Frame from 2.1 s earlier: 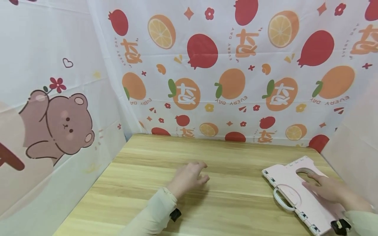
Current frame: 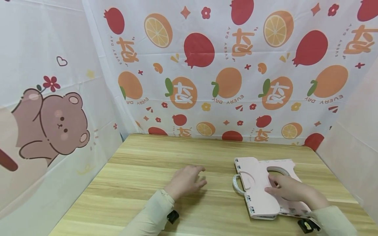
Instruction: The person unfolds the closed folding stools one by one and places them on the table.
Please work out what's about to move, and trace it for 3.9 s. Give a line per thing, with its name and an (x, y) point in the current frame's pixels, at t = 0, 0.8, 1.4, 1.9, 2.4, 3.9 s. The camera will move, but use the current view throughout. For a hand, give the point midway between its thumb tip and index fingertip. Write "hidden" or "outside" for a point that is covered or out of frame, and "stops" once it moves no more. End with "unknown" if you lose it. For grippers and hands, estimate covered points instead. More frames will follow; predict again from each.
pink plastic folding stool: (269, 187) (246, 184) (232, 181) (224, 184) (217, 184) (204, 183)
left hand: (196, 178) (194, 177) (191, 176) (184, 172) (177, 171) (162, 174)
right hand: (257, 183) (234, 188) (223, 188) (215, 185) (208, 185) (205, 204)

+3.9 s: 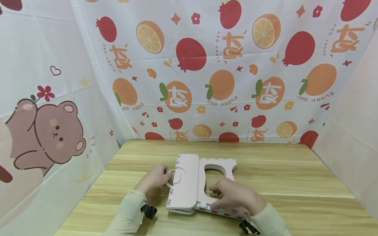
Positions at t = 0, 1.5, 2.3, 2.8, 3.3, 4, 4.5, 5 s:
pink plastic folding stool: (200, 184) (194, 171) (203, 166) (207, 163) (208, 162) (211, 160) stops
left hand: (160, 178) (159, 150) (170, 147) (181, 150) (190, 155) (199, 170) (202, 176) (204, 179)
right hand: (202, 206) (197, 197) (200, 191) (202, 188) (201, 185) (201, 180) (200, 184) (201, 186)

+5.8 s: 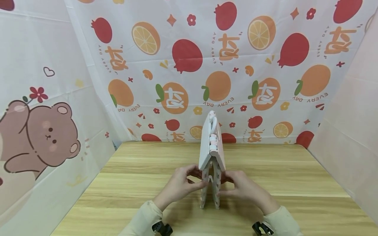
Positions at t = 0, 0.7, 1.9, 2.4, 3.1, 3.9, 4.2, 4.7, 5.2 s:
pink plastic folding stool: (211, 161) (213, 162) (216, 165) stops
left hand: (197, 179) (193, 180) (189, 185) (189, 185) (190, 183) (188, 138) (197, 137) (202, 140) (202, 141)
right hand: (206, 188) (215, 189) (223, 192) (226, 193) (225, 191) (235, 143) (223, 141) (216, 143) (216, 145)

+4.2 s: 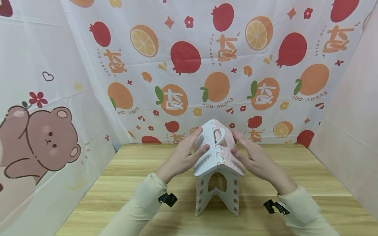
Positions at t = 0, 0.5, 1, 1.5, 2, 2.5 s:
left hand: (196, 138) (201, 141) (202, 142) (201, 144) (203, 149) unknown
right hand: (223, 141) (216, 144) (215, 146) (216, 148) (218, 151) unknown

